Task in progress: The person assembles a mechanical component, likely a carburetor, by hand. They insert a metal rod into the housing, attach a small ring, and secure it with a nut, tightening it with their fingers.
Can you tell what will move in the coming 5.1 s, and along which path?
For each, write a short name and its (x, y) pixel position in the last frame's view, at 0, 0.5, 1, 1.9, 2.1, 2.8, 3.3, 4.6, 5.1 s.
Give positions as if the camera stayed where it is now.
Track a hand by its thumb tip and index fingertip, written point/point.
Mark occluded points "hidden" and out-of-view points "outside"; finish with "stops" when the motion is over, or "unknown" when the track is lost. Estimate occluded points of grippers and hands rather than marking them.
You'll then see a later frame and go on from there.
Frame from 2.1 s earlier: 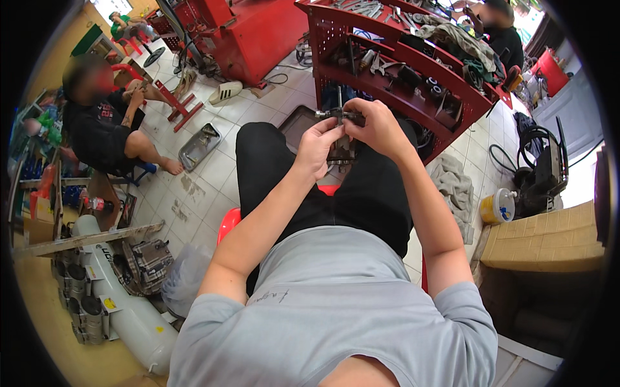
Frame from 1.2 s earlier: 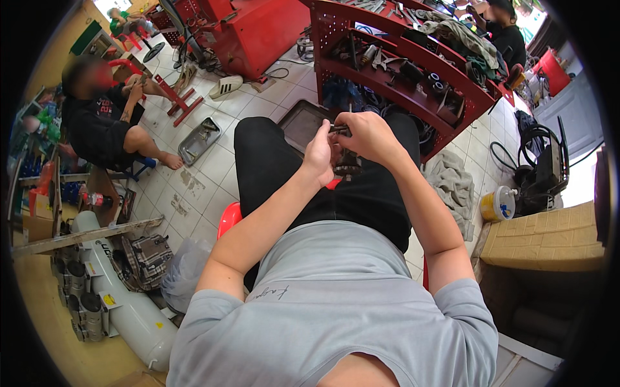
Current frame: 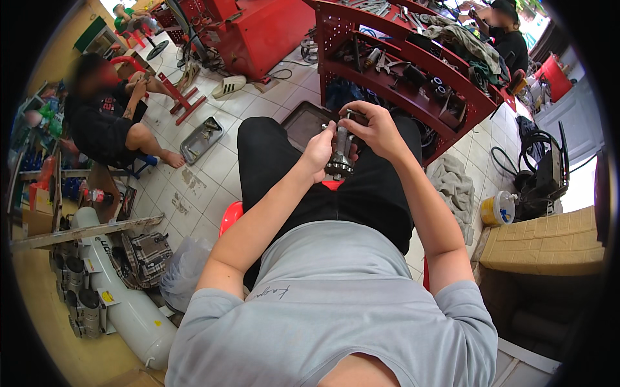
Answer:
metal housing with gear, ring collar and central rod: (342, 147) (342, 148) (345, 149) (345, 150) (345, 150) (344, 139) (367, 109) (357, 115) (358, 122)
small silver bolt: hidden hidden hidden hidden hidden hidden (364, 90) (352, 97) (358, 109)
left hand: (330, 122)/(348, 136) (346, 138)/(342, 133) (349, 139)/(342, 134) (338, 127)/(348, 132) (337, 127)/(349, 134) (341, 117)/(333, 124) (325, 94)/(330, 113) (344, 97)/(344, 94) (349, 109)/(350, 100)
right hand: (344, 123)/(344, 116) (351, 124)/(350, 116) (355, 128)/(350, 122) (358, 129)/(352, 123) (355, 126)/(350, 120) (346, 104)/(347, 99) (359, 87)/(361, 82) (355, 101)/(361, 95) (359, 111)/(371, 111)

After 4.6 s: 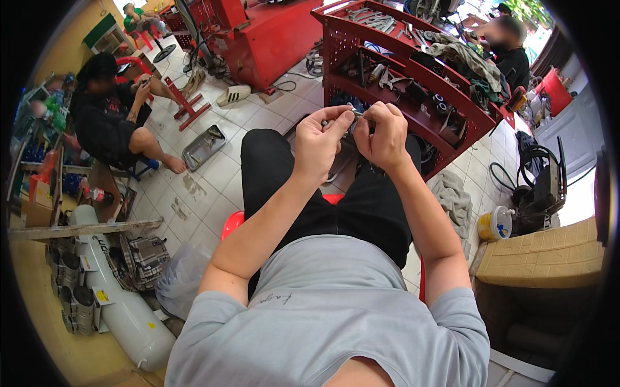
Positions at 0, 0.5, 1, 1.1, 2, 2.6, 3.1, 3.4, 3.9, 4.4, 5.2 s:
metal housing with gear, ring collar and central rod: (360, 132) (361, 140) (362, 145) (361, 146) (361, 151) (389, 135) (379, 92) (351, 84) (345, 88) (341, 94) (341, 96)
small silver bolt: (356, 114) (362, 126) (368, 136) (369, 136) (368, 141) (407, 105) (395, 68) (362, 68) (352, 83) (345, 89) (343, 88)
left hand: (349, 113)/(349, 111) (353, 127)/(354, 117) (358, 139)/(359, 124) (358, 140)/(359, 128) (348, 135)/(351, 125) (297, 90)/(312, 90) (313, 104)/(322, 104) (333, 101)/(343, 100) (337, 89)/(334, 78) (336, 94)/(336, 84) (337, 95)/(336, 76)
right hand: (359, 118)/(366, 113) (363, 128)/(375, 130) (365, 139)/(379, 138) (366, 140)/(379, 139) (366, 141)/(380, 143) (404, 107)/(419, 104) (394, 70)/(402, 69) (362, 75)/(366, 65) (351, 88)/(354, 80) (344, 93)/(349, 87) (347, 91)/(350, 86)

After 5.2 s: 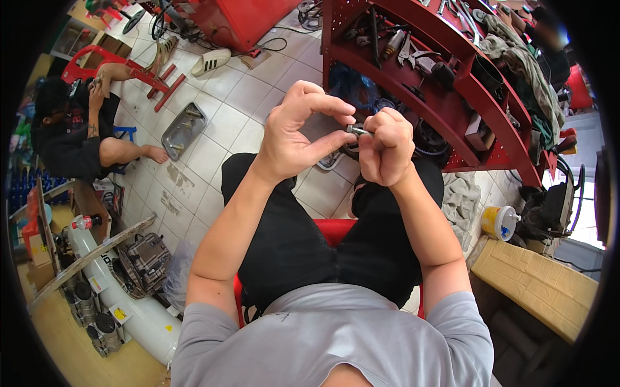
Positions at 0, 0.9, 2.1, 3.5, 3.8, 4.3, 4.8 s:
metal housing with gear, ring collar and central rod: (355, 147) (351, 144) (320, 130) (303, 126) stops
small silver bolt: (359, 131) (360, 127) (350, 94) (331, 122) stops
small silver nut: (350, 129) (349, 124) (348, 91) (328, 122) (328, 122) (331, 121) (333, 120)
left hand: (348, 138)/(348, 110) (354, 171)/(332, 115) (336, 126)/(332, 124) (322, 124)/(314, 115) stops
right hand: (365, 130)/(373, 135) (362, 132)/(375, 133) (355, 102)/(349, 89) (340, 123)/(329, 118) (340, 123)/(329, 122) (340, 125)/(328, 122) (340, 120)/(331, 118)

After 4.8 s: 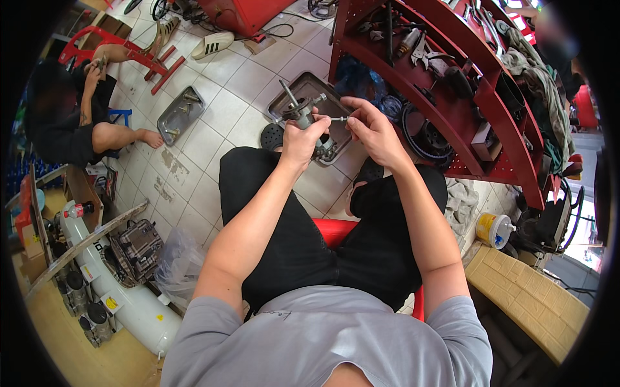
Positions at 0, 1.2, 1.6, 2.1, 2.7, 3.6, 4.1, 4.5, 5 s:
metal housing with gear, ring collar and central rod: (306, 121) (304, 121) (305, 122) (316, 118) (334, 104) (355, 125) (357, 112) (331, 86) (381, 168)
left hand: (326, 120)/(318, 110) (326, 118)/(316, 110) (326, 118)/(316, 111) (338, 118)/(331, 107) (350, 108)/(344, 110) (365, 126)/(362, 129) (368, 112)/(365, 114) (352, 87)/(347, 84) (417, 178)/(414, 162)
right hand: (350, 119)/(340, 116) (346, 128)/(342, 116) (346, 127)/(342, 115) (349, 121)/(347, 121) (368, 111)/(370, 111) (366, 153)/(370, 150) (368, 145)/(372, 145) (371, 68)/(371, 70) (442, 137)/(439, 133)

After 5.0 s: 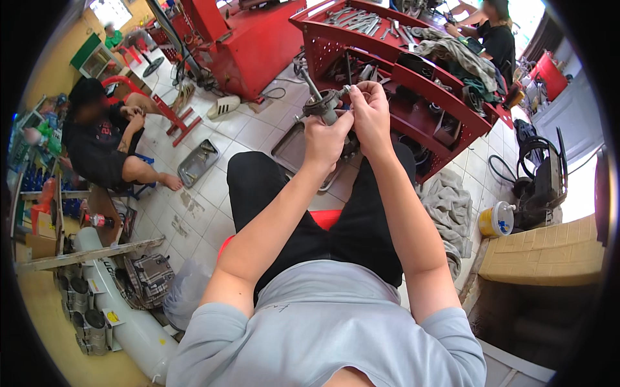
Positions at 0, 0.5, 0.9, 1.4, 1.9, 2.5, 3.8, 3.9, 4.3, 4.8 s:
metal housing with gear, ring collar and central rod: (327, 113) (332, 140) (314, 158) (333, 137) (348, 148) (335, 148) (332, 149) (332, 152) (334, 158) (334, 145)
small silver bolt: hidden hidden hidden hidden hidden hidden (364, 180) (361, 178) (358, 159) (354, 135)
left hand: (350, 114)/(346, 106) (338, 125)/(339, 128) (312, 139)/(324, 151) (333, 138)/(323, 126) (355, 159)/(343, 133) (345, 156)/(342, 133) (333, 149)/(335, 138) (331, 148)/(333, 137) (335, 153)/(337, 149) (336, 139)/(337, 135)
right hand: (353, 85)/(354, 88) (365, 104)/(363, 106) (339, 116)/(338, 116) (366, 131)/(364, 126) (366, 146)/(380, 137) (358, 154)/(368, 135) (349, 153)/(346, 150) (349, 148)/(345, 143) (359, 132)/(353, 139) (359, 144)/(358, 127)

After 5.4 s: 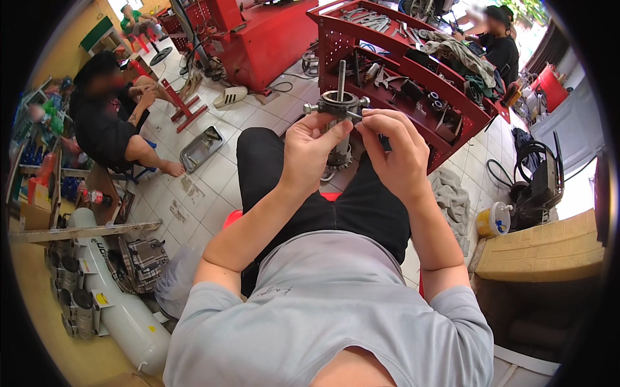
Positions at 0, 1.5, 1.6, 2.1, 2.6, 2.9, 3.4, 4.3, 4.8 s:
small silver bolt: (355, 116) (358, 125) (357, 122) (355, 122) (358, 126) (358, 126) (356, 130) (357, 133) (359, 144)
left hand: (347, 126)/(348, 112) (352, 127)/(352, 117) (350, 126)/(350, 116) (344, 126)/(344, 113) (343, 125)/(343, 115) (343, 127)/(344, 118) (346, 131)/(341, 117) (346, 133)/(339, 125) (346, 139)/(340, 126)
right hand: (363, 128)/(368, 120) (358, 132)/(375, 128) (357, 133)/(369, 121) (355, 133)/(376, 137) (356, 135)/(378, 140) (357, 136)/(377, 141) (356, 140)/(373, 152) (351, 147)/(374, 149) (349, 158)/(372, 154)

